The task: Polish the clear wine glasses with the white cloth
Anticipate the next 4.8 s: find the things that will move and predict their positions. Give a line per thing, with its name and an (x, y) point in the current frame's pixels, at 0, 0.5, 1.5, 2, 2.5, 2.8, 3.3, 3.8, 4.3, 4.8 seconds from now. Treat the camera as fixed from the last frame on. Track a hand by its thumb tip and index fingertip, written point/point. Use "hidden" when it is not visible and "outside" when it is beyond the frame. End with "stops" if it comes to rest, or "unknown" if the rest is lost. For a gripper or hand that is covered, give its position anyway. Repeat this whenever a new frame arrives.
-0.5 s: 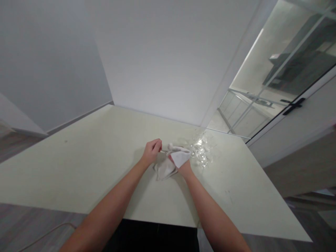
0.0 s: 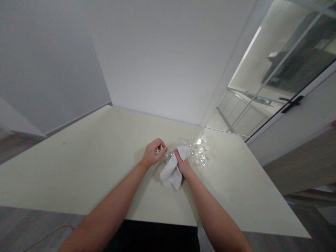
white cloth: (173, 169) (171, 167) (171, 164) (171, 163) (174, 159) (175, 161) (177, 160) (173, 167) (169, 173) (175, 175)
clear wine glass: (170, 153) (169, 153) (167, 153) (167, 150) (178, 152) (179, 153) (174, 151) (170, 153) (170, 151) (172, 150)
left hand: (167, 148)/(164, 148) (160, 139)/(161, 146) (160, 141)/(159, 147) (153, 136)/(154, 144) (174, 146)/(171, 153) (174, 148)/(176, 156) (176, 159)/(174, 145) (170, 152)/(175, 147) (168, 146)/(174, 147) (170, 148)/(177, 146)

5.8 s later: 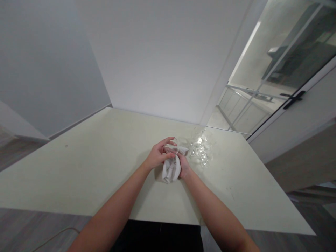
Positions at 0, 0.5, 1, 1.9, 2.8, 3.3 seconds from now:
white cloth: (172, 166) (175, 165) (180, 160) (166, 187) (166, 189) (166, 191)
clear wine glass: (171, 151) (177, 159) (177, 159) (172, 146) (184, 150) (189, 152)
left hand: (175, 156)/(174, 139) (181, 169)/(180, 148) (180, 170)/(178, 151) (178, 152)/(171, 140) (182, 168)/(185, 163) (183, 169)/(190, 166)
right hand: (173, 150)/(169, 153) (171, 153)/(172, 153) (172, 155)/(173, 154) (156, 192)/(154, 183) (158, 193)/(156, 186) (159, 199)/(158, 194)

